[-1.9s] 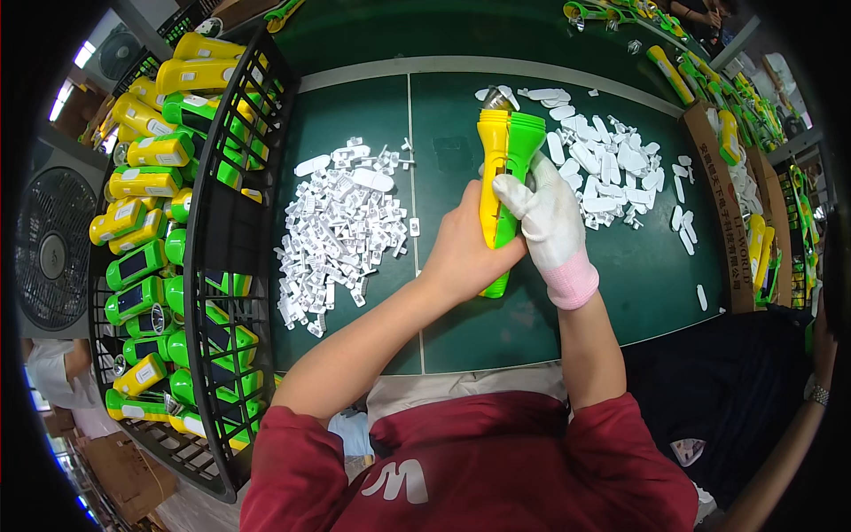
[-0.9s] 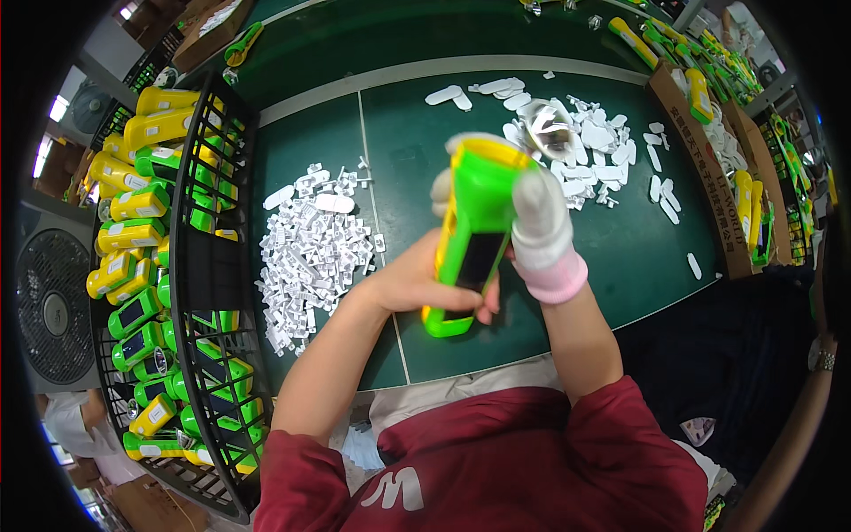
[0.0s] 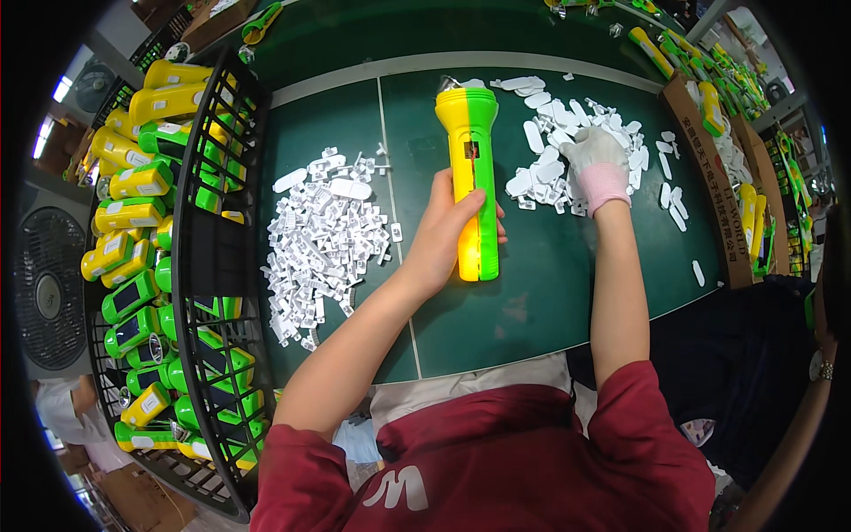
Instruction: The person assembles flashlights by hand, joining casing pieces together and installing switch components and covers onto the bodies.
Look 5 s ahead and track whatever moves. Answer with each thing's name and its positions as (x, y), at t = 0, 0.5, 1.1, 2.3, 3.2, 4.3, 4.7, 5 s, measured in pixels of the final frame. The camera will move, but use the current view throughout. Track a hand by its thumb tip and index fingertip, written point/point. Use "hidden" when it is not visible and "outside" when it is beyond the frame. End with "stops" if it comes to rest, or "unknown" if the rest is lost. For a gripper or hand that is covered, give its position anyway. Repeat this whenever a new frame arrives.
green and yellow flashlight: (472, 184) (474, 183) (485, 194) (487, 201) (490, 204) (486, 196) (480, 226) (484, 226)
white oval switch cover: hidden (569, 122) (503, 167) (499, 180) (499, 189) (494, 174) (498, 199) (499, 206)
left hand: (477, 191)/(478, 178) (490, 200)/(478, 179) (498, 216)/(480, 184) (496, 211)/(496, 192) (501, 219)/(494, 196) (509, 216)/(487, 192) (507, 208)/(501, 207) (507, 219)/(498, 208)
right hand: (565, 146)/(578, 144) (559, 130)/(570, 124) (505, 158)/(500, 143) (505, 176)/(497, 167) (505, 192)/(501, 188) (493, 171)/(511, 112) (524, 145)/(511, 155) (524, 142)/(509, 158)

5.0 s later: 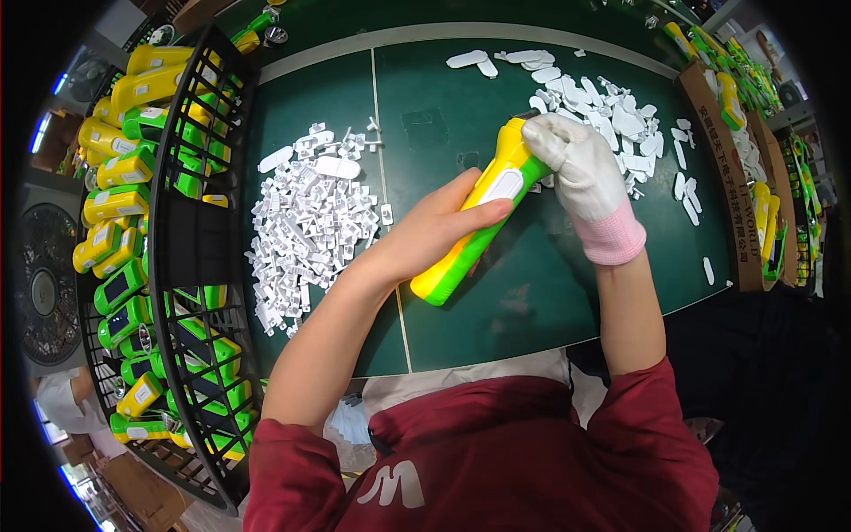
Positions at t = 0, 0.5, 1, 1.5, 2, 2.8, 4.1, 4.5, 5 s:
green and yellow flashlight: (484, 210) (479, 214) (404, 144) (421, 145) (433, 153) (478, 221) (482, 223) (494, 197) (501, 208)
white oval switch cover: (501, 189) (499, 191) (368, 116) (389, 114) (402, 114) (495, 196) (496, 204) (473, 220) (481, 226)
left hand: (510, 204)/(500, 190) (509, 206)/(502, 190) (353, 117)/(425, 114) (395, 115)/(435, 119) (404, 126)/(447, 117) (508, 205)/(507, 210) (515, 195)/(516, 203) (512, 254)/(506, 168) (515, 261)/(509, 196)
right hand: (531, 118)/(513, 136) (516, 129)/(517, 158) (451, 202)/(481, 150) (449, 241)/(465, 198) (473, 253)/(479, 221) (527, 146)/(530, 157) (498, 150)/(516, 156) (564, 133)/(522, 145) (568, 123)/(522, 114)

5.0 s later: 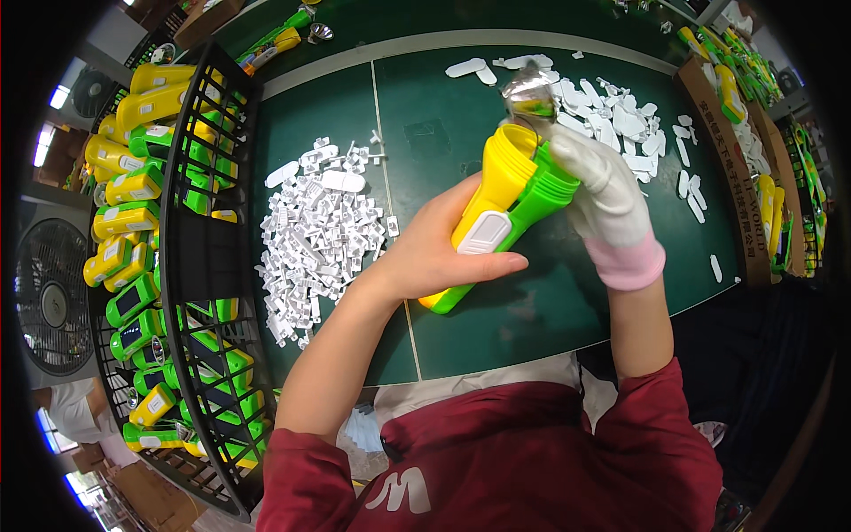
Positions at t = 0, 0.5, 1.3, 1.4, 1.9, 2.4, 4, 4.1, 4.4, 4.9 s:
green and yellow flashlight: (503, 217) (510, 218) (478, 220) (461, 210) (504, 244) (430, 180) (459, 195) (462, 196) (464, 201) (467, 207)
white oval switch cover: (484, 234) (488, 242) (461, 187) (438, 176) hidden hidden (433, 171) (435, 173) (441, 182) (435, 188)
small white switch slider: hidden hidden hidden hidden hidden hidden (489, 166) (487, 169) (482, 177) (494, 184)
left hand: (518, 268)/(510, 204) (524, 277)/(513, 204) (497, 222)/(517, 200) (464, 200)/(496, 183) (506, 299)/(550, 257) (423, 151)/(457, 139) (406, 143)/(481, 145) (410, 146)/(485, 149) (415, 151)/(492, 162) (414, 152)/(496, 163)
right hand: (563, 129)/(519, 122) (581, 138)/(547, 134) (578, 102)/(555, 131) (598, 99)/(556, 128) (489, 244)/(478, 177) (495, 177)/(498, 174) (490, 163)/(478, 163) (488, 164)/(480, 166) (482, 174)/(480, 170) (493, 184)/(483, 179)

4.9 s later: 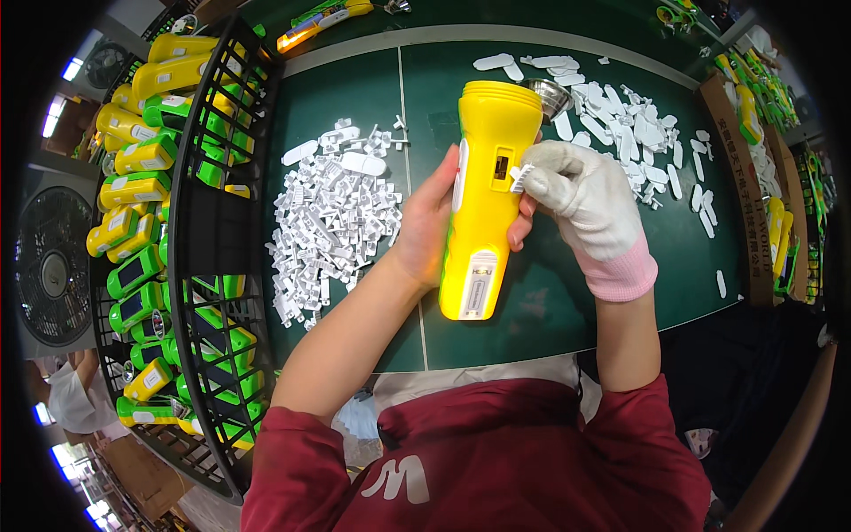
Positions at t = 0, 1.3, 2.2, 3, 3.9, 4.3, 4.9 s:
green and yellow flashlight: (487, 199) (477, 201) (485, 188) (477, 129) outside stops
green and yellow flashlight: (323, 23) (323, 23) (323, 23) (323, 23) (323, 23) (329, 5) outside
small white switch slider: (520, 178) (505, 165) hidden hidden hidden hidden hidden
left hand: (441, 139)/(523, 157) (439, 148)/(510, 165) (462, 144)/(508, 151) (459, 165)/(464, 114) (542, 265)/(539, 257) (546, 270)/(543, 261) (547, 263)/(546, 248)
right hand: (521, 177)/(508, 172) (495, 167)/(491, 124) (504, 140)/(493, 138) (514, 166)/(518, 116) outside (390, 25)/outside outside

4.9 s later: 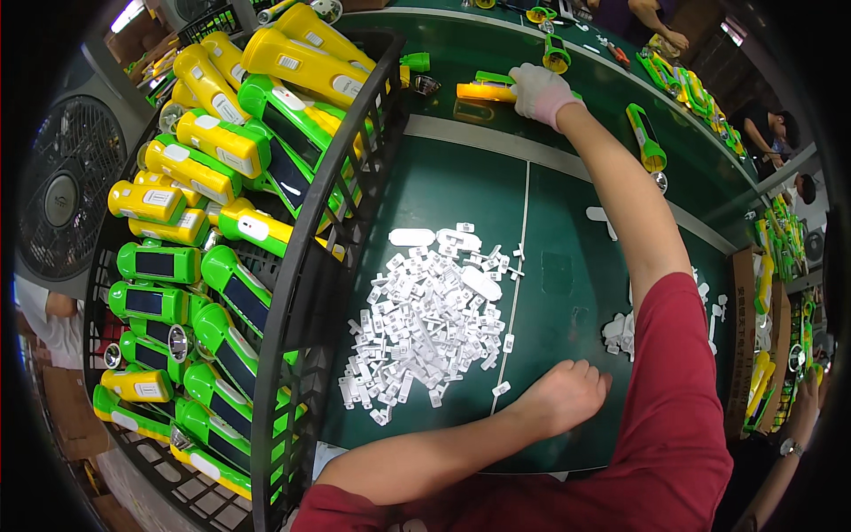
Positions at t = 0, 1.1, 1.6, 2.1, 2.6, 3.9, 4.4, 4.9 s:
green and yellow flashlight: (508, 89) (595, 335) (588, 329) (588, 332) (586, 333) (588, 362) (610, 407) (619, 393)
left hand: (586, 398)/(590, 387) (554, 271)/(580, 266) (546, 263)/(565, 252) (544, 258)/(567, 249) (549, 263)/(570, 253) (583, 309)/(573, 285) (600, 385)/(601, 350) (589, 312)/(599, 313)
right hand: (518, 92)/(519, 83) (563, 320)/(598, 277) (568, 321)/(599, 276) (563, 326)/(594, 274) (561, 328)/(589, 276) (585, 309)/(588, 301) (637, 306)/(625, 302) (616, 317)/(586, 311)

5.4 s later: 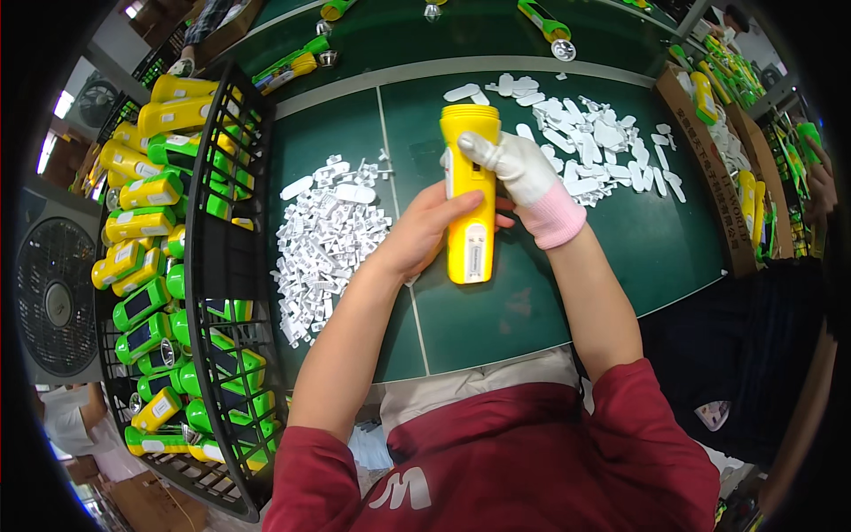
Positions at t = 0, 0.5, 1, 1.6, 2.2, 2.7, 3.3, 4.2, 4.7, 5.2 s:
green and yellow flashlight: (471, 193) (414, 168) (429, 167) (411, 168) (444, 178) (466, 199) (469, 206) (468, 201) (468, 220) (472, 223)
white oval switch cover: hidden hidden hidden (467, 167) (487, 152) (479, 184) (487, 199) (480, 187) (488, 203) (485, 205)
left hand: (478, 190)/(494, 183) (401, 153)/(435, 151) (423, 153)/(443, 149) (437, 164)/(433, 143) (461, 178)/(457, 163) (486, 219)/(481, 190) (483, 226)/(488, 193) (488, 220)/(484, 182) (494, 208)/(488, 202) (493, 208)/(487, 200)
right hand: (465, 138)/(455, 158) (559, 109)/(572, 112) (538, 108)/(554, 109) (463, 179)/(479, 176) (487, 154)/(487, 158) (484, 194)/(486, 183) (495, 204)/(495, 191) (487, 193)/(482, 166) (499, 169)/(500, 154) (491, 142)/(484, 152)

